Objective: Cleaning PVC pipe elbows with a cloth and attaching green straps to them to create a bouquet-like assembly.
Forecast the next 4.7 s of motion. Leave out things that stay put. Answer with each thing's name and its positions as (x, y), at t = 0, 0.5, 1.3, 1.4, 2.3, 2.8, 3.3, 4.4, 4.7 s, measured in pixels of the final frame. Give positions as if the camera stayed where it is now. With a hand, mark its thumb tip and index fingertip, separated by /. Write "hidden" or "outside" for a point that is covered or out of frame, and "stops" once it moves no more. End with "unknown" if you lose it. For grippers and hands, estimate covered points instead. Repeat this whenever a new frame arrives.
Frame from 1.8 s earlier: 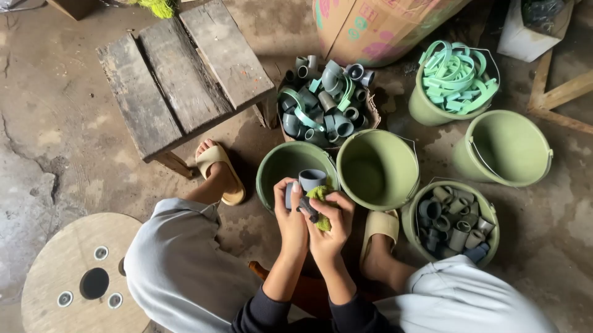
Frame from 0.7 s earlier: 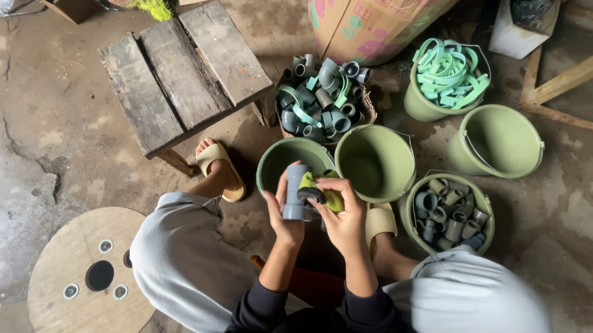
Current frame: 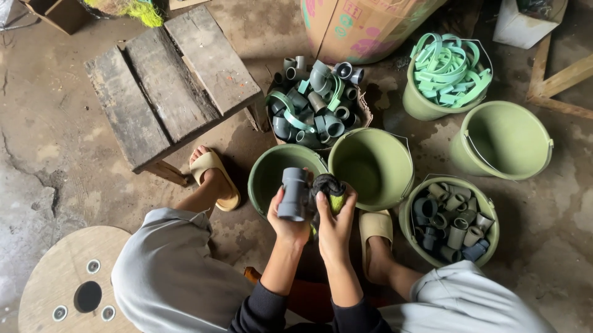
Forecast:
gray PVC tee fitting: (295, 194) (352, 179) (370, 180) stops
lime green and dark gray cloth: (329, 193) (378, 197) (345, 191) (338, 195) (295, 206) (283, 188) (279, 173) (295, 181) (272, 157)
left hand: (280, 186)/(299, 171) (340, 170)/(347, 184) (348, 197)/(352, 176) (339, 208)/(342, 187) (289, 221)/(286, 213) (283, 191)/(282, 185) (286, 177)/(279, 169) (289, 179)/(291, 173) (284, 151)/(283, 158)
right hand: (318, 191)/(335, 183) (387, 181)/(397, 187) (340, 215)/(358, 169) (342, 200)/(347, 179) (293, 197)/(281, 190) (301, 191)/(296, 183) (297, 174)/(279, 172) (302, 191)/(303, 179) (288, 188)/(308, 151)

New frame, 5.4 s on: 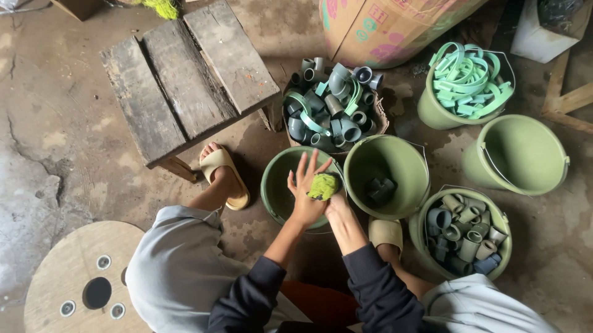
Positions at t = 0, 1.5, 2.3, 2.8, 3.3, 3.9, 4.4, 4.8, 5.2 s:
lime green and dark gray cloth: (322, 188) (296, 184) (372, 180) (364, 214) (361, 210) (361, 185) (356, 186) stops
blue-gray PVC elbow: (345, 130) (345, 130) (345, 130) (345, 130) (345, 130) (345, 130) (348, 125) (317, 154) (292, 180)
left hand: (331, 182)/(331, 159) (357, 217)/(350, 214) (373, 203)/(367, 186) (354, 223)/(349, 217) (365, 220)/(353, 216) (344, 162)/(346, 159) (336, 138)/(332, 125) (304, 161)/(307, 159) (286, 181)/(283, 186)
right hand: (328, 168)/(316, 175) (290, 183)/(295, 192) (386, 145)/(382, 162) (392, 190)/(400, 174) (375, 199)/(373, 194) (362, 155)/(358, 148) (348, 141)/(350, 127) (325, 164)/(333, 155) (300, 192)/(304, 175)

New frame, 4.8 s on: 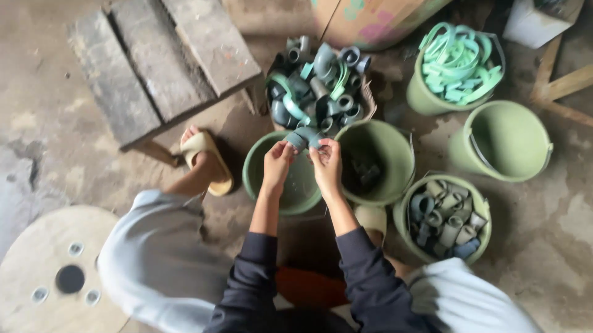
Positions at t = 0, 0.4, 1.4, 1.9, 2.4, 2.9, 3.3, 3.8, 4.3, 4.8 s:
blue-gray PVC elbow: (305, 138) (279, 164) (277, 172) (285, 170) (275, 167) (287, 169) (276, 174) (282, 172) (283, 162) (281, 165)
left hand: (291, 145)/(295, 143) (274, 165)/(271, 170) (278, 164)/(268, 162) (297, 172)/(279, 164) (270, 165)/(273, 162) (282, 169)/(285, 159) (268, 163)/(270, 175) (272, 162)/(272, 172) (282, 164)/(279, 162) (279, 160)/(271, 158)
right hand: (312, 148)/(320, 139) (287, 176)/(292, 160) (276, 176)/(280, 164) (299, 168)/(297, 167) (279, 172)/(273, 161) (297, 165)/(295, 172) (274, 178)/(273, 165) (290, 161)/(289, 172) (281, 162)/(297, 164) (288, 171)/(282, 158)

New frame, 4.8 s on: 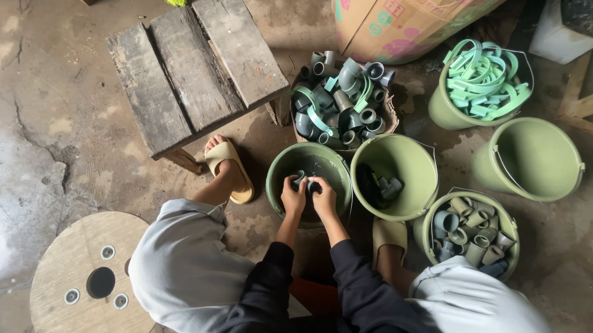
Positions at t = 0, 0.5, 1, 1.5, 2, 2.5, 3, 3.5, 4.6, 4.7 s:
lime green and dark gray cloth: (368, 185) (368, 185) (368, 185) (368, 185) (368, 185) (368, 185) (368, 185) (368, 185) (404, 162) (399, 172)
blue-gray PVC elbow: (308, 183) (313, 182) (312, 178) (312, 184) (306, 181) (329, 169) (320, 173) (316, 170) (350, 164) (343, 166)
left hand: (306, 178)/(298, 175) (306, 177)/(304, 177) (305, 175)/(302, 173) (306, 175)/(293, 173) (307, 171)/(293, 163) (343, 181)/(340, 162) (336, 189)/(317, 166) (327, 173)/(312, 156) (342, 171)/(327, 156) (328, 172)/(317, 156)
right hand: (315, 189)/(309, 176) (317, 189)/(319, 192) (315, 189)/(313, 179) (321, 187)/(325, 186) (316, 190)/(309, 177) (324, 170)/(340, 152) (318, 179)/(332, 164) (346, 171)/(339, 159) (414, 173)/(416, 174) (415, 177)/(411, 172)

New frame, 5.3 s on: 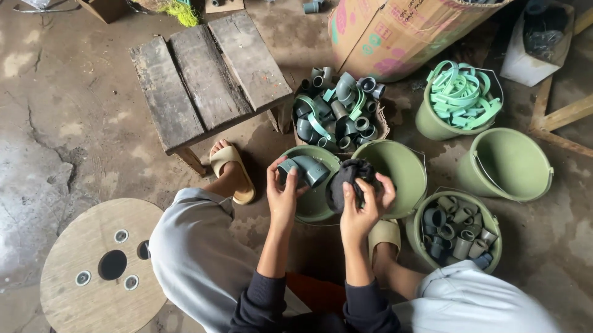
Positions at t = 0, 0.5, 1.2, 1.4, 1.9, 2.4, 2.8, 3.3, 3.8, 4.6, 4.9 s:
lime green and dark gray cloth: (351, 183) (349, 194) (330, 187) (334, 198) (351, 192) (334, 198) (370, 185) (359, 185) (339, 186) (359, 183) (357, 196)
blue-gray PVC elbow: (304, 169) (319, 177) (308, 179) (318, 182) (328, 179) (315, 178) (324, 181) (317, 181) (320, 185) (328, 182) (332, 198)
left hand: (292, 170)/(283, 159) (309, 182)/(303, 168) (302, 177)/(299, 170) (312, 182)/(307, 174) (305, 173)/(313, 169) (308, 182)/(299, 157) (304, 181)/(304, 163) (322, 183)/(312, 169) (298, 177)/(316, 171) (312, 180)/(319, 172) (331, 209)/(328, 201)
right hand: (346, 184)/(355, 180) (366, 187)/(365, 170) (325, 191)/(333, 172) (337, 184)/(333, 184) (347, 195)/(354, 181) (331, 196)/(334, 189) (373, 178)/(379, 167) (363, 184)/(375, 174) (318, 201)/(330, 178) (347, 190)/(352, 176) (353, 180)/(352, 186)

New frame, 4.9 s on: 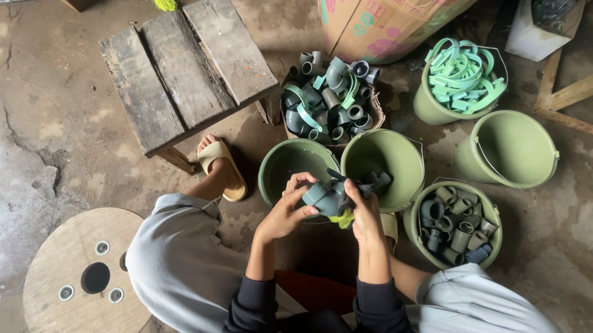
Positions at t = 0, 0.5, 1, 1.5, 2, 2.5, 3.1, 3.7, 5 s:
lime green and dark gray cloth: (347, 197) (340, 193) (370, 187) (355, 180) (335, 175) (321, 175) (360, 181) (366, 187) (337, 183)
blue-gray PVC elbow: (322, 198) (313, 187) (308, 170) (324, 184) (315, 184) (314, 164) (327, 182) (306, 195) (311, 188)
left hand: (320, 212)/(317, 202) (293, 178)/(306, 169) (286, 178)/(299, 168) (312, 187)/(325, 192) (310, 189)/(324, 191) (293, 184)/(315, 191) (305, 184)/(303, 186) (286, 179)/(298, 163) (301, 186)/(303, 164)
right hand: (343, 178)/(343, 183) (321, 206)/(337, 178) (376, 186)/(379, 181) (359, 180)/(359, 182) (335, 167)/(339, 162) (305, 196)/(311, 190) (345, 181)/(368, 170) (378, 190)/(380, 183) (332, 184)/(339, 178)

